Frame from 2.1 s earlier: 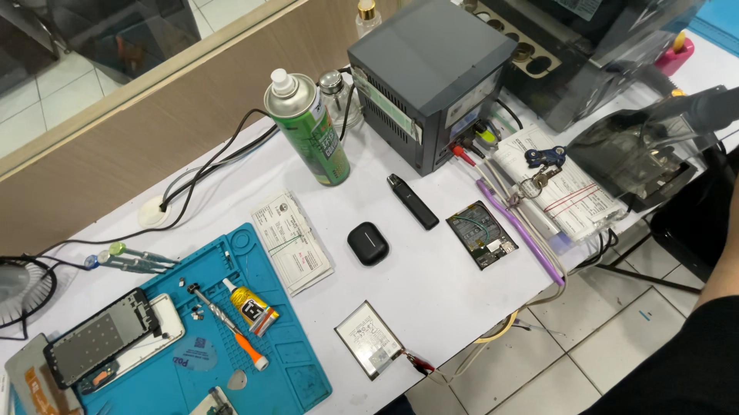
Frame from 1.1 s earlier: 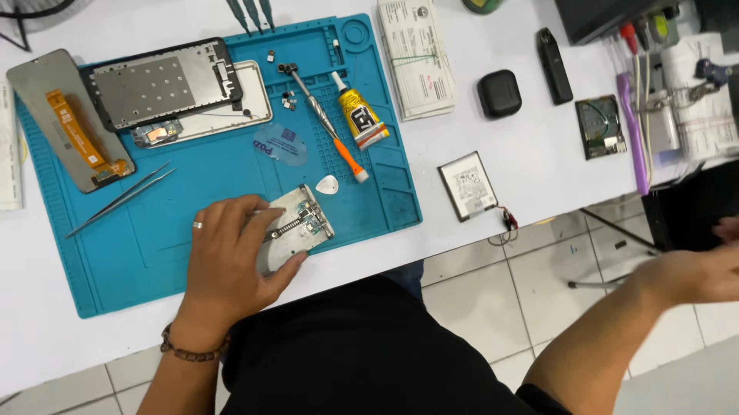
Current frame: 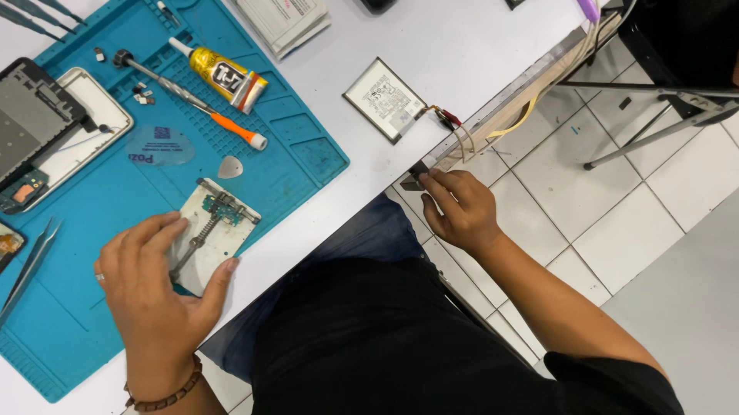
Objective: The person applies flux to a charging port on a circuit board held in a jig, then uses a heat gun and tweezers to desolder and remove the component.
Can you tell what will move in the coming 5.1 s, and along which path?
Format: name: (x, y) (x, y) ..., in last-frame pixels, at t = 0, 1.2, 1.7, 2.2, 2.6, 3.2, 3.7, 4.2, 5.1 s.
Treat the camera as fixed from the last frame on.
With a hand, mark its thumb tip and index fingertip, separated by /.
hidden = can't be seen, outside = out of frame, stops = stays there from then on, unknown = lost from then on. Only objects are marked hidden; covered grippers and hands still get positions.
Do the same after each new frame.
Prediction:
yellow flux syringe: hidden hidden (575, 97) (592, 34) (334, 145) (269, 126) (139, 153) (155, 168) (153, 185)
wood-fronted desk drawer: (508, 124) (505, 145) (505, 145) (505, 145) (505, 145) (505, 145) (505, 145) hidden hidden
metal spring jig with circuit board: (208, 234) (210, 237) (196, 238) (191, 246) (191, 241) (195, 238) (185, 236) (175, 230) (168, 231)
left hand: (236, 264)/(183, 232) (237, 267)/(187, 232) (216, 278)/(174, 241) (221, 283)/(152, 254) (217, 285)/(146, 248) (209, 287)/(163, 229) (171, 251)/(146, 255) (152, 235)/(138, 252) (140, 234)/(125, 261)
right hand: (431, 195)/(424, 184) (498, 120)/(497, 131) (585, 117)/(600, 86) (601, 82)/(594, 38) (365, 163)/(342, 73) (299, 100)/(268, 87) (130, 105)/(167, 155) (161, 145)/(176, 156) (154, 168)/(175, 173)

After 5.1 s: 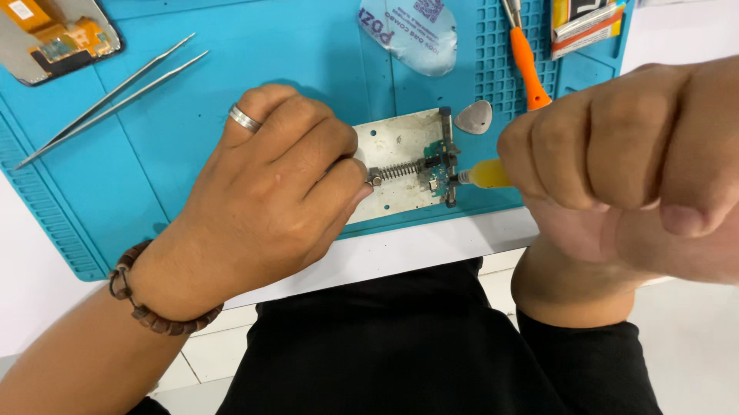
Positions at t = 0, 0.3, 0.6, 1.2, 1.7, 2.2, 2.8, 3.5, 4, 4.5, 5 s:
yellow flux syringe: (537, 164) (536, 159) (557, 150) (553, 131) (522, 147) (518, 150) (517, 152) (522, 154) (524, 152) (559, 173) (578, 161)
metal spring jig with circuit board: (393, 172) (393, 168) (396, 163) (397, 157) (394, 160) (394, 162) (391, 162) (392, 162) (394, 161) (402, 161) (414, 159)
left hand: (368, 163)/(331, 192) (373, 164)/(333, 188) (377, 168)/(339, 187) (375, 161)/(346, 184) (364, 152)/(343, 183) (365, 153)/(344, 181) (359, 150)/(341, 183) (361, 150)/(341, 183) (366, 154)/(340, 183) (380, 172)/(349, 182) (393, 172)/(369, 173)
right hand: (661, 194)/(687, 224) (677, 206)/(688, 229) (713, 170)/(719, 210) (732, 124)/(699, 189) (657, 158)/(671, 189) (658, 156)/(665, 200) (651, 168)/(660, 207) (652, 179)/(671, 211) (656, 170)/(671, 210) (707, 216)/(698, 250) outside/(698, 223)

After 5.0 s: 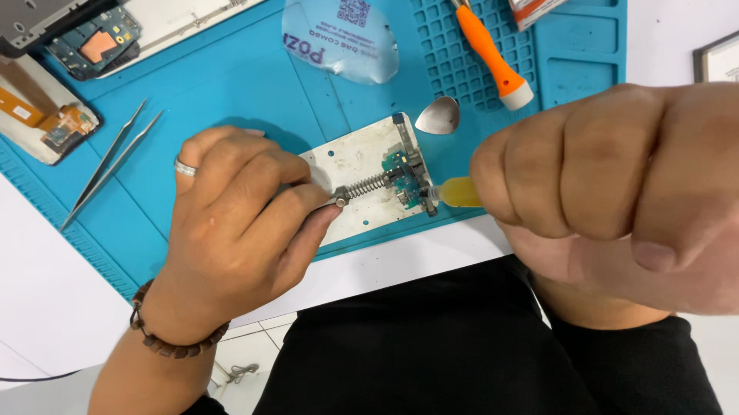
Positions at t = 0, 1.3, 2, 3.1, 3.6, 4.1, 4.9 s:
yellow flux syringe: (491, 191) (489, 188) (489, 190) (489, 195) (486, 191) (480, 190) (475, 186)
right hand: (696, 216)/(662, 261) (677, 207)/(653, 263) (687, 208)/(650, 264) (689, 209)/(646, 268) (685, 218)/(647, 261) (674, 216)/(647, 260) (643, 214)/(643, 259)

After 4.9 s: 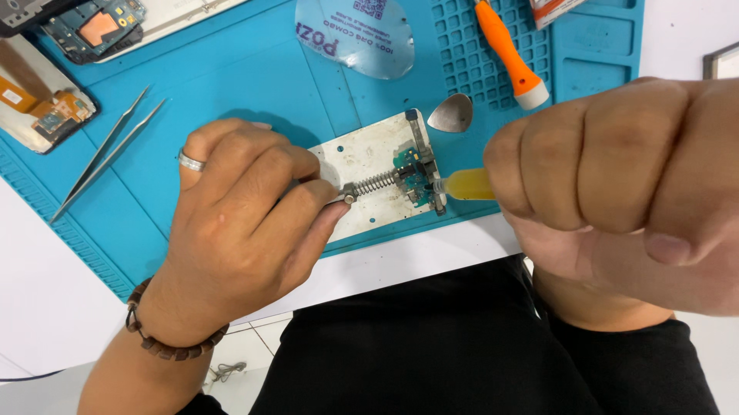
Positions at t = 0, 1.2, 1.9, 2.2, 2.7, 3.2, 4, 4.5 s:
yellow flux syringe: (502, 182) (508, 184) (495, 204) (492, 206) (494, 206) stops
right hand: (688, 212)/(676, 259) (684, 231)/(681, 263) (695, 244)/(667, 287) (693, 243)/(663, 288) (712, 247)/(665, 288) (726, 248)/(674, 289) (707, 251)/(670, 290) (723, 253)/(671, 288)

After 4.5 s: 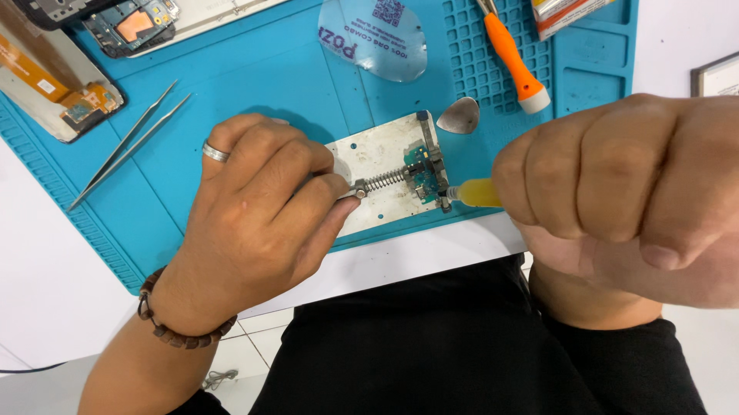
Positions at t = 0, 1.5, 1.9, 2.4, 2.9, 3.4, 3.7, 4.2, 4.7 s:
yellow flux syringe: (510, 191) (508, 179) (504, 180) (498, 181) (512, 179) (508, 184) (507, 188) (505, 191) (503, 194)
right hand: (710, 220)/(666, 264) (676, 202)/(669, 244) (682, 193)/(667, 242) (671, 197)/(660, 243) (672, 201)/(674, 241) (678, 198)/(671, 243) (683, 204)/(668, 246) (694, 202)/(672, 254) (673, 215)/(668, 254)

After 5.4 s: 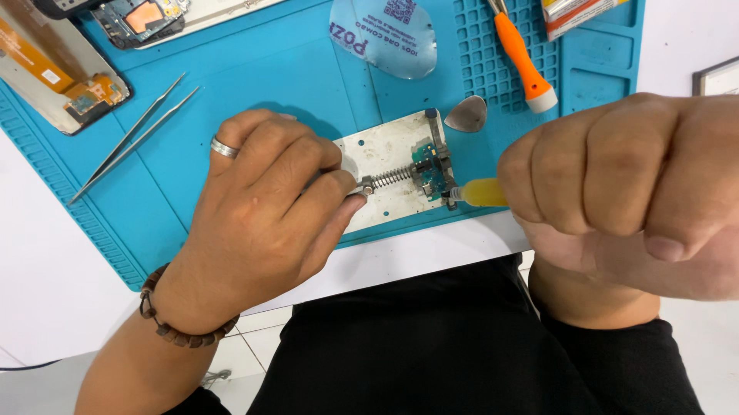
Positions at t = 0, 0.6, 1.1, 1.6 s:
yellow flux syringe: (514, 191) (537, 186) outside outside
metal spring jig with circuit board: (387, 176) (386, 179) (393, 195) (395, 191)
left hand: (364, 197)/(339, 198) (364, 197)/(337, 201) (371, 214)/(349, 219) (369, 213)/(351, 216)
right hand: (697, 205)/(672, 255) (706, 194)/(717, 241) outside outside

